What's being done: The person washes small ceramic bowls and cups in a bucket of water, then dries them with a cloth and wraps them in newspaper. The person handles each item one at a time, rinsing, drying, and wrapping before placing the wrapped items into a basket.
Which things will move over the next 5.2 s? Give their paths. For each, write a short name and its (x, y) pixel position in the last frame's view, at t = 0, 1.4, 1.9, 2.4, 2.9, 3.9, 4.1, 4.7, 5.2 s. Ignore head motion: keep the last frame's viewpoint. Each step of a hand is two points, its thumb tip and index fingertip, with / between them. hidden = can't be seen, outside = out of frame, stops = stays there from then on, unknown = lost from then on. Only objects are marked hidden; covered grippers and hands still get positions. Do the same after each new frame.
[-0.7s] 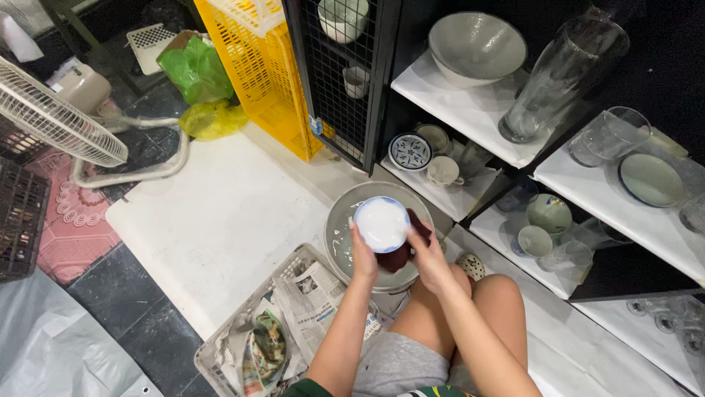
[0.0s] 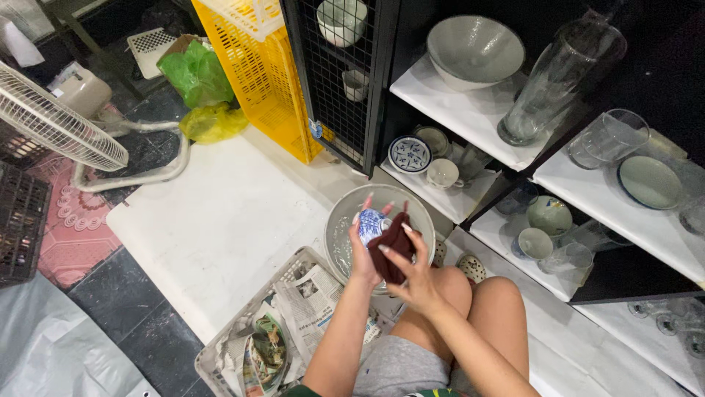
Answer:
small blue-and-white ceramic bowl: (373, 228) (362, 214) (359, 246) (366, 239) (382, 247) (385, 238) (381, 240) (371, 243) (375, 238)
dark maroon cloth: (392, 248) (419, 224) (359, 232) (386, 241) (388, 223) (412, 225) (394, 222) (451, 147) (472, 106)
left hand: (358, 219)/(371, 197) (353, 224)/(372, 206) (343, 231)/(369, 214) (344, 233)/(365, 210) (363, 229)/(386, 219) (376, 227)/(385, 206) (370, 229)/(379, 209) (344, 232)/(364, 217) (347, 227)/(373, 215)
right hand: (386, 278)/(387, 247) (419, 230)/(439, 211) (355, 242)/(355, 216) (378, 263)/(382, 243) (386, 224)/(385, 202) (407, 223)/(424, 195) (389, 228)/(396, 206) (442, 164)/(464, 129) (465, 124)/(470, 109)

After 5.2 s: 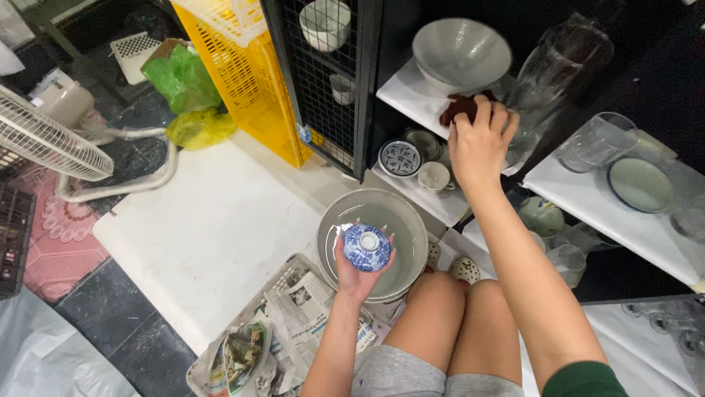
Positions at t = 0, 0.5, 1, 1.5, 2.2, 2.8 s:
small blue-and-white ceramic bowl: (367, 247) (359, 246) (382, 243) (392, 244) (397, 264) (390, 275)
dark maroon cloth: (463, 111) (469, 125) stops
left hand: (338, 238)/(364, 224) (355, 240)/(335, 228) (400, 266)/(362, 218) (365, 287)/(359, 259) (375, 278)/(370, 259) (258, 324)/(250, 303)
right hand: (455, 132)/(460, 116) (367, 279)/(361, 230) (388, 241)/(383, 238) (403, 244)/(405, 232) (413, 250)/(411, 248) (397, 264)/(405, 261)

